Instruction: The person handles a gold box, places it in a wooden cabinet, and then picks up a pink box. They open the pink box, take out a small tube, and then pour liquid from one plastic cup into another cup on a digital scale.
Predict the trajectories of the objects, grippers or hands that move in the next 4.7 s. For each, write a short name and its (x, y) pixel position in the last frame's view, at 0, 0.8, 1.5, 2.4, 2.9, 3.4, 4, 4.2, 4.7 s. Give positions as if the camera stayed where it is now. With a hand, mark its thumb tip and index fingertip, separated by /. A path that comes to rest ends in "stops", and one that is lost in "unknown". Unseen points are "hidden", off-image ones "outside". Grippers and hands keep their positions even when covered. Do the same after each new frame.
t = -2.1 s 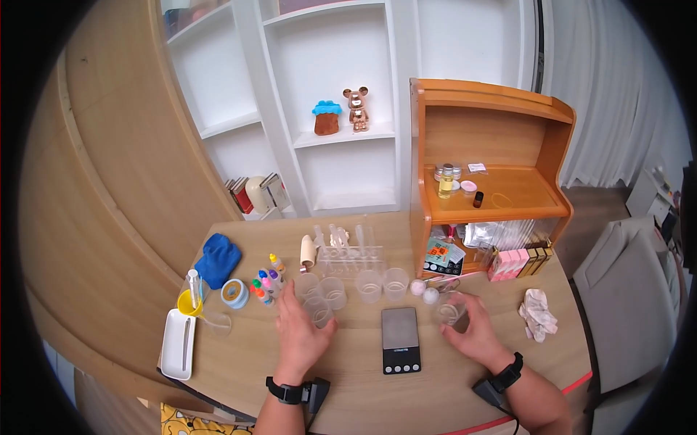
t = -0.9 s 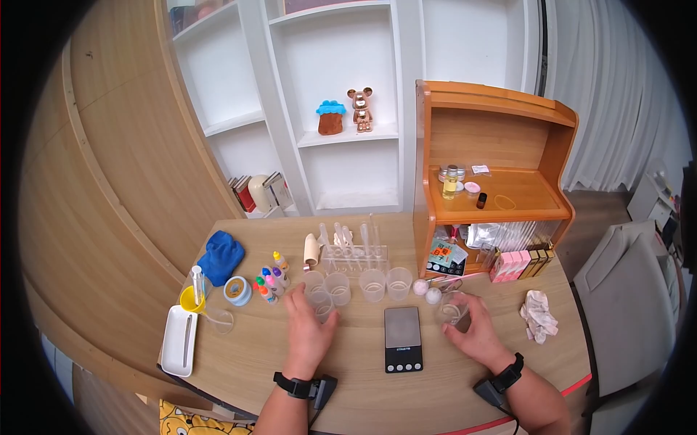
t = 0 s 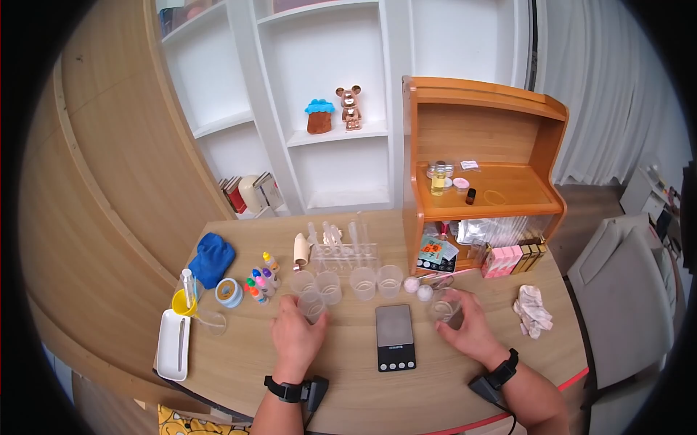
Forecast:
clear plastic cup: (313, 306) (378, 314) (432, 311) (434, 306) (281, 309) hidden hidden hidden (286, 302)
clear plastic cup: (303, 284) (303, 284) (303, 284) (303, 284) (303, 284) (303, 284) (310, 284) (313, 291) (338, 325)
left hand: (326, 317)/(299, 304) (380, 330)/(374, 297) (420, 327)/(434, 297) (419, 327)/(432, 297) (291, 319)/(265, 294) (308, 308)/(291, 271) (322, 300)/(302, 268) (324, 305)/(303, 273) (350, 342)/(326, 304)

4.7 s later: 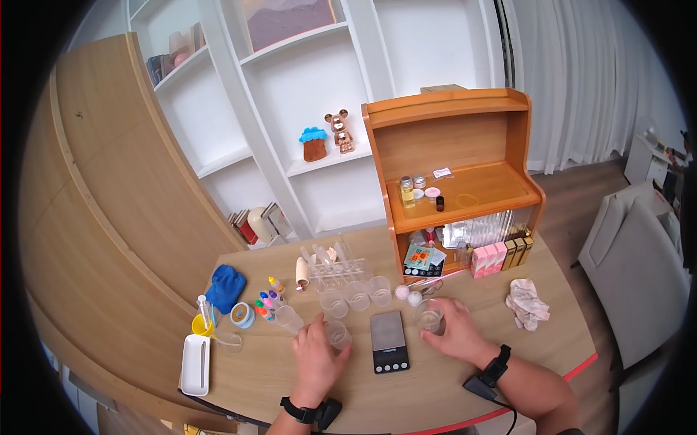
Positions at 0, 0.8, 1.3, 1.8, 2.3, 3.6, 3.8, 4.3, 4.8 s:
clear plastic cup: (335, 334) (409, 311) (416, 310) (372, 302) (298, 302) (285, 333) stops
clear plastic cup: (333, 303) (333, 303) (333, 303) (333, 303) (333, 303) (331, 301) (335, 302) (326, 305) (412, 307)
left hand: (347, 348)/(322, 316) (401, 328)/(400, 296) (403, 322)/(426, 298) (371, 323)/(362, 289) (309, 312)/(286, 291) (341, 316)/(312, 286) (350, 312)/(316, 287) (342, 313)/(317, 296) (406, 324)/(406, 296)

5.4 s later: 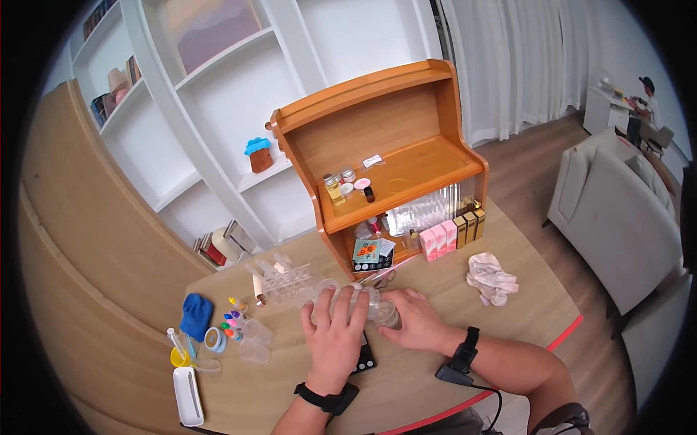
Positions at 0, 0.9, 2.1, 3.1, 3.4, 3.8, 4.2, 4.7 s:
clear plastic cup: (365, 303) (269, 316) stops
clear plastic cup: (309, 300) (309, 300) (306, 303) (355, 308) (362, 308) (320, 303) (269, 333) (270, 341)
left hand: (352, 317)/(362, 293) (282, 325)/(257, 306) (320, 310)/(298, 299) (349, 324)/(361, 297) (351, 324)/(366, 298) (329, 323)/(310, 296) (280, 346)/(261, 322) (279, 348)/(254, 324)

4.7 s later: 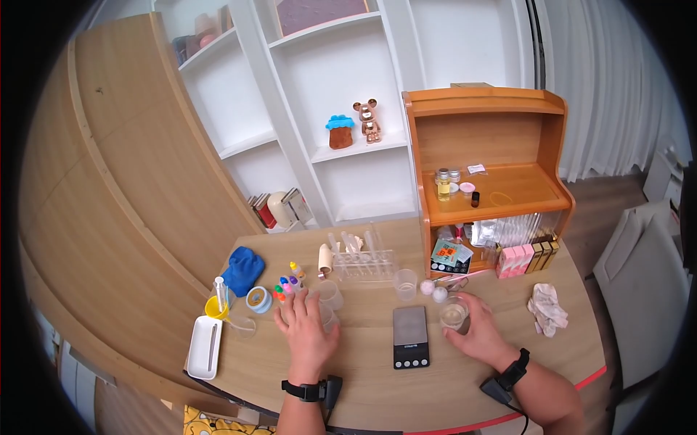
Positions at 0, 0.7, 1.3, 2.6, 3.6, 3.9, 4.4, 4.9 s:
clear plastic cup: (405, 284) (405, 284) (402, 285) (443, 297) (371, 302) stops
left hand: (334, 326)/(318, 296) (344, 321)/(328, 290) (411, 297)/(390, 277) (429, 310)/(453, 292) (383, 312)/(367, 291) (380, 316)/(358, 291) stops

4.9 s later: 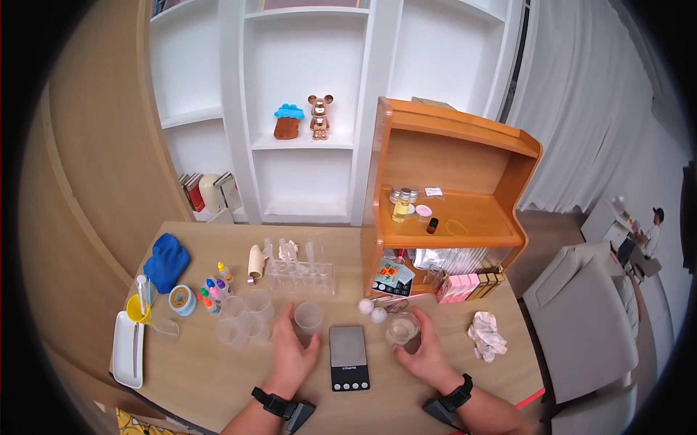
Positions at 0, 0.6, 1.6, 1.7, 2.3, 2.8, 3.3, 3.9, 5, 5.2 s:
crumpled pale pink cloth: (487, 336) (487, 336) (487, 336) (487, 336) (487, 336) (487, 336) (487, 336) (487, 336) (413, 386) (349, 351)
left hand: (316, 336)/(290, 305) (315, 337)/(289, 307) (316, 336)/(296, 308) (313, 336)/(293, 310) (377, 373)/(363, 329) (375, 375)/(362, 334) (373, 376)/(353, 338) (323, 376)/(305, 360) (300, 337)/(298, 341) (301, 335)/(299, 338)
right hand: (393, 347)/(414, 309) (390, 349)/(407, 319) (397, 343)/(416, 312) (396, 343)/(414, 312) (396, 344)/(415, 311) (397, 344)/(416, 309) (398, 343)/(415, 311) (396, 343)/(415, 310) (420, 397)/(412, 382) (358, 367)/(354, 353)

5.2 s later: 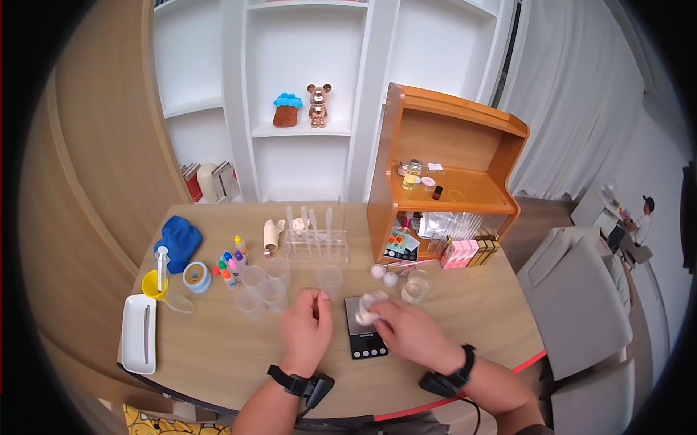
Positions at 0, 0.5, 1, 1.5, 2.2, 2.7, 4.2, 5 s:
clear plastic cup: (330, 281) (330, 281) (330, 281) (330, 281) (330, 281) (330, 281) (330, 281) (367, 304)
crumpled pale pink cloth: (370, 308) (354, 298) (431, 328) (478, 301) stops
left hand: (325, 294)/(322, 299) (325, 293)/(322, 299) (326, 295)/(325, 301) (327, 302)/(309, 284) (333, 299)/(301, 265) (328, 301)/(301, 271) (340, 299)/(309, 271) (370, 318)/(357, 290)
right hand: (379, 323)/(375, 310) (354, 318)/(353, 307) (432, 340)/(430, 332) (437, 304)/(443, 271) (416, 306)/(425, 275) (444, 358)/(443, 342) (426, 307)/(427, 277) (411, 305)/(421, 278)

